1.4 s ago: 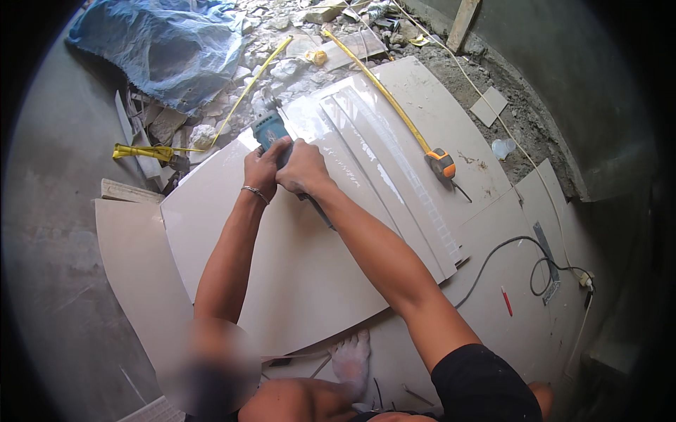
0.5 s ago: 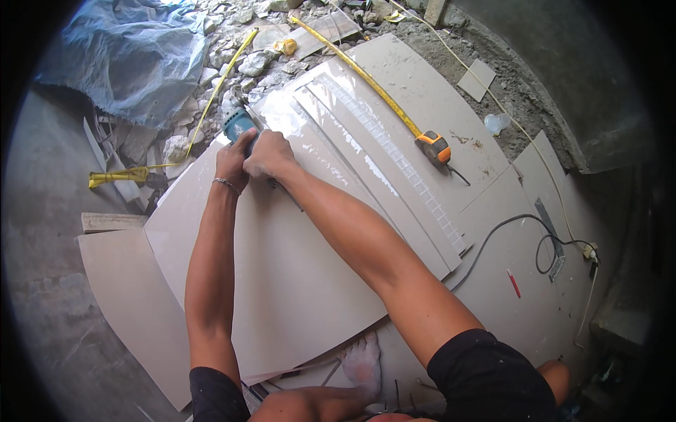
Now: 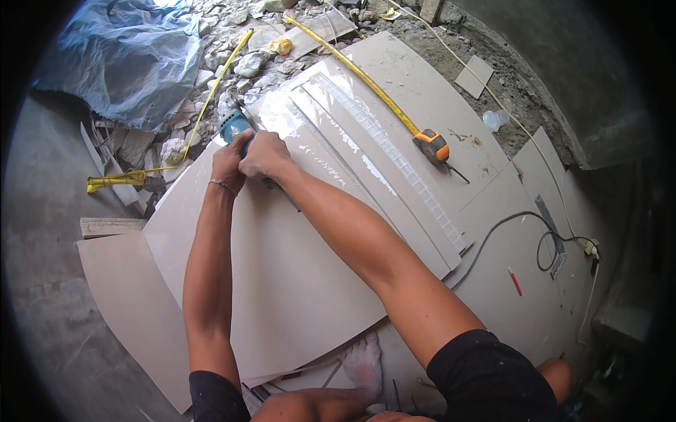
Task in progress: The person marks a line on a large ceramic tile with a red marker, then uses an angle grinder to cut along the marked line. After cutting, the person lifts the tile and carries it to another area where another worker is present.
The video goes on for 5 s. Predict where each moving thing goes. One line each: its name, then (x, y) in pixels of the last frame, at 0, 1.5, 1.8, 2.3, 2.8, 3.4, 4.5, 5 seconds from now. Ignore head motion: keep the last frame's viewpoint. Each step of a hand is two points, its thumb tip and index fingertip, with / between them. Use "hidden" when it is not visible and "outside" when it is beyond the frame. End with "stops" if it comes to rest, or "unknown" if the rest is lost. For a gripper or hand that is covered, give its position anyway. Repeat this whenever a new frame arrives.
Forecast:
teal corded angle grinder: (239, 132) (236, 131) (237, 131) (240, 135) (242, 140) (238, 133) (241, 139) (246, 145)
left hand: (248, 130)/(250, 137) (245, 129)/(248, 136) (244, 129)/(247, 136) (248, 133)/(251, 141) (252, 139)/(254, 146) (245, 131)/(249, 138) (250, 137)/(252, 145) (256, 146)/(258, 153)
right hand: (248, 169)/(259, 151) (244, 165)/(257, 148) (244, 166)/(256, 150) (248, 171)/(260, 157) (253, 175)/(265, 163) (246, 166)/(257, 154) (250, 173)/(262, 160) (259, 184)/(268, 169)

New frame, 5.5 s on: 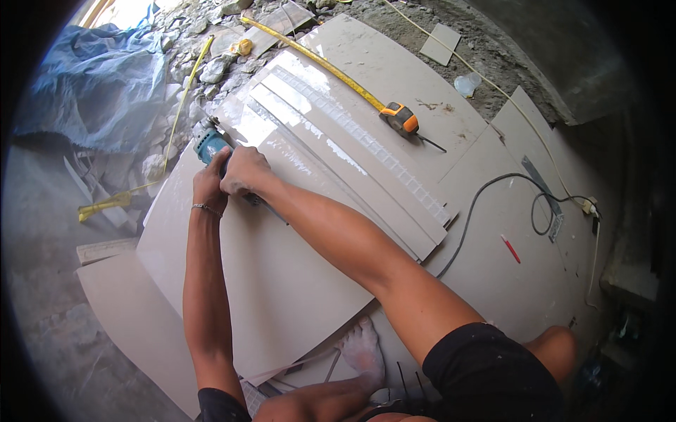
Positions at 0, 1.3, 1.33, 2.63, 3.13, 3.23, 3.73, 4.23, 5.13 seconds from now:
teal corded angle grinder: (217, 151) (216, 153) (216, 153) (228, 163) (219, 153) (218, 154) (227, 163) (235, 173) (234, 170)
left hand: (225, 148)/(230, 156) (225, 151)/(230, 157) (225, 152)/(230, 158) (238, 162)/(240, 170) (229, 152)/(233, 159) (229, 153)/(233, 159) (240, 162)/(242, 168) (249, 172)/(251, 178) (247, 171)/(249, 177)
right hand: (232, 184)/(242, 169) (231, 186)/(243, 172) (231, 187)/(243, 173) (248, 200)/(254, 184) (239, 189)/(246, 175) (238, 189)/(246, 176) (248, 200)/(255, 185) (257, 210)/(266, 195) (257, 209)/(264, 192)

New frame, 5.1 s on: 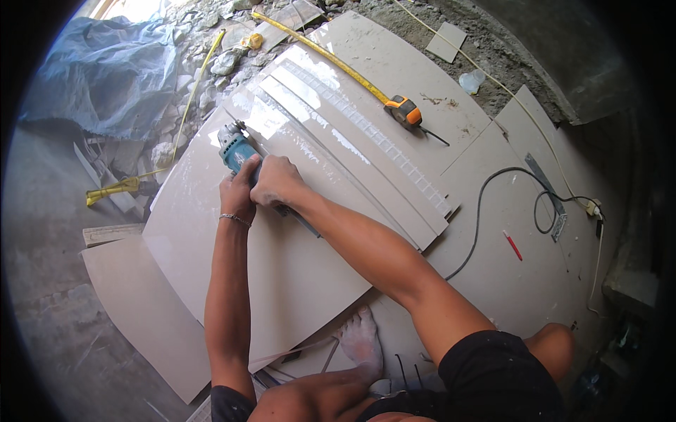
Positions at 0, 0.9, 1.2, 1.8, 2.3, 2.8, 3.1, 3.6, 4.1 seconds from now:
teal corded angle grinder: (242, 156) (253, 170) (261, 179) (256, 173) (250, 166) (252, 169) (258, 177) (271, 189) (274, 193)
left hand: (255, 157)/(257, 164) (267, 170)/(269, 175) unknown
right hand: (263, 194)/(271, 179) (275, 209)/(284, 190) (284, 218)/(293, 195) (276, 211)/(285, 192) (270, 203)/(278, 188) (273, 209)/(282, 192) (280, 215)/(289, 196) (294, 226)/(302, 203) (297, 232)/(306, 209)

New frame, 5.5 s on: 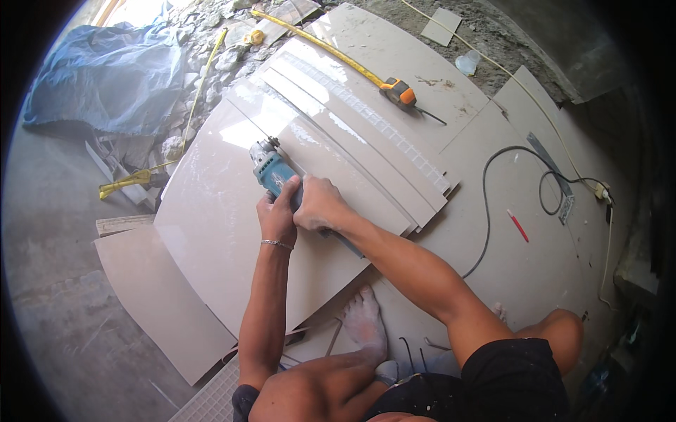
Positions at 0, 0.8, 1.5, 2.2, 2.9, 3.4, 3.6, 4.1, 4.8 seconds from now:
teal corded angle grinder: (278, 177) (284, 183) (284, 183) (298, 199) (296, 196) (300, 199) (302, 203) (312, 212) (308, 206)
left hand: (293, 178)/(294, 181) (299, 183)/(298, 186) (298, 182)/(299, 186) (314, 199)/(314, 201) (311, 196)/(311, 198) (317, 201)/(314, 202) (319, 204)/(317, 205) (330, 213)/(324, 213) (323, 208)/(322, 210)
right hand: (302, 213)/(310, 192) (307, 218)/(315, 198) (308, 218)/(315, 197) (322, 235)/(329, 212) (321, 232)/(328, 209) (324, 236)/(331, 213) (328, 240)/(335, 214) (337, 249)/(342, 224) (332, 244)/(339, 220)

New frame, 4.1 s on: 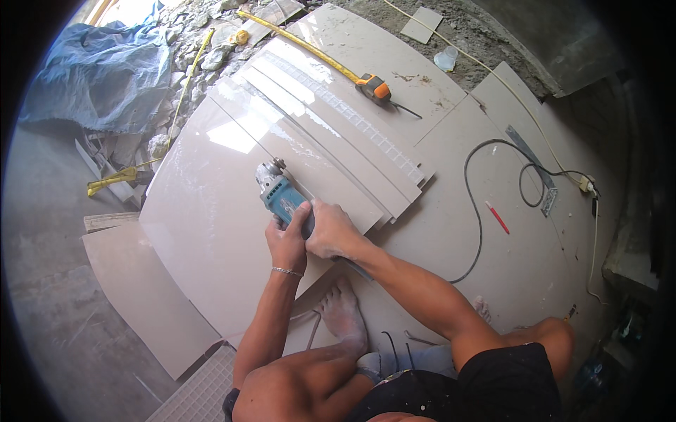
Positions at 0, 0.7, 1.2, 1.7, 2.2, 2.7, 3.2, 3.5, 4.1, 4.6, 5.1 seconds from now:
teal corded angle grinder: (288, 204) (284, 198) (287, 203) (292, 207) (300, 217) (299, 216) (296, 214) (299, 217) (307, 225) (317, 233) (327, 244)
left hand: (304, 204)/(300, 205) (298, 199)/(298, 202) (302, 203)/(301, 205) (308, 208)/(306, 210) (317, 219)/(313, 218) (315, 217)/(312, 218) (312, 217)/(310, 217) (316, 220)/(312, 220) (323, 227)/(319, 228) (335, 238)/(330, 238) (347, 250)/(341, 250)
right hand: (313, 240)/(318, 216) (308, 235)/(315, 213) (312, 235)/(318, 213) (316, 242)/(322, 219) (325, 251)/(329, 229) (324, 251)/(329, 228) (321, 254)/(328, 228) (321, 257)/(330, 230) (330, 262)/(336, 235) (334, 272)/(345, 245) (346, 282)/(354, 255)

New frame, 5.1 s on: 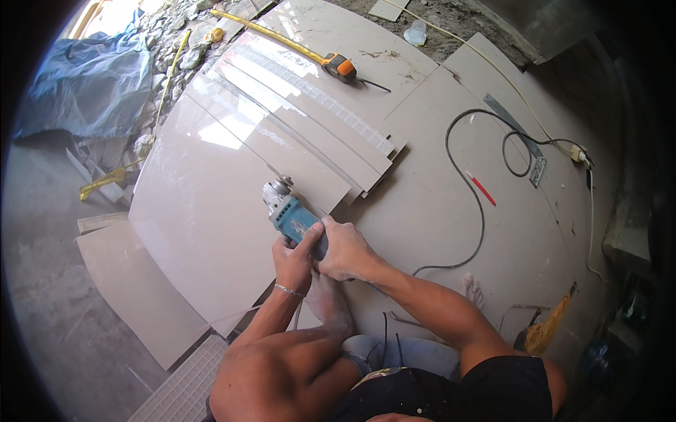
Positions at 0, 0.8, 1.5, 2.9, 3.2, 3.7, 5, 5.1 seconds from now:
teal corded angle grinder: (298, 222) (291, 216) (290, 215) (323, 245) (318, 237) (297, 218) (279, 207) (279, 206)
left hand: (316, 226)/(314, 228) (310, 222)/(309, 222) (308, 220)/(307, 220) (342, 251)/(336, 253) (336, 243)/(331, 246) (314, 223)/(313, 226) (295, 210)/(291, 211) (294, 210)/(291, 210)
right hand: (320, 261)/(328, 233) (317, 254)/(322, 229) (313, 253)/(321, 227) (339, 284)/(350, 256) (333, 274)/(345, 246) (318, 254)/(324, 223) (301, 244)/(308, 218) (301, 244)/(307, 217)

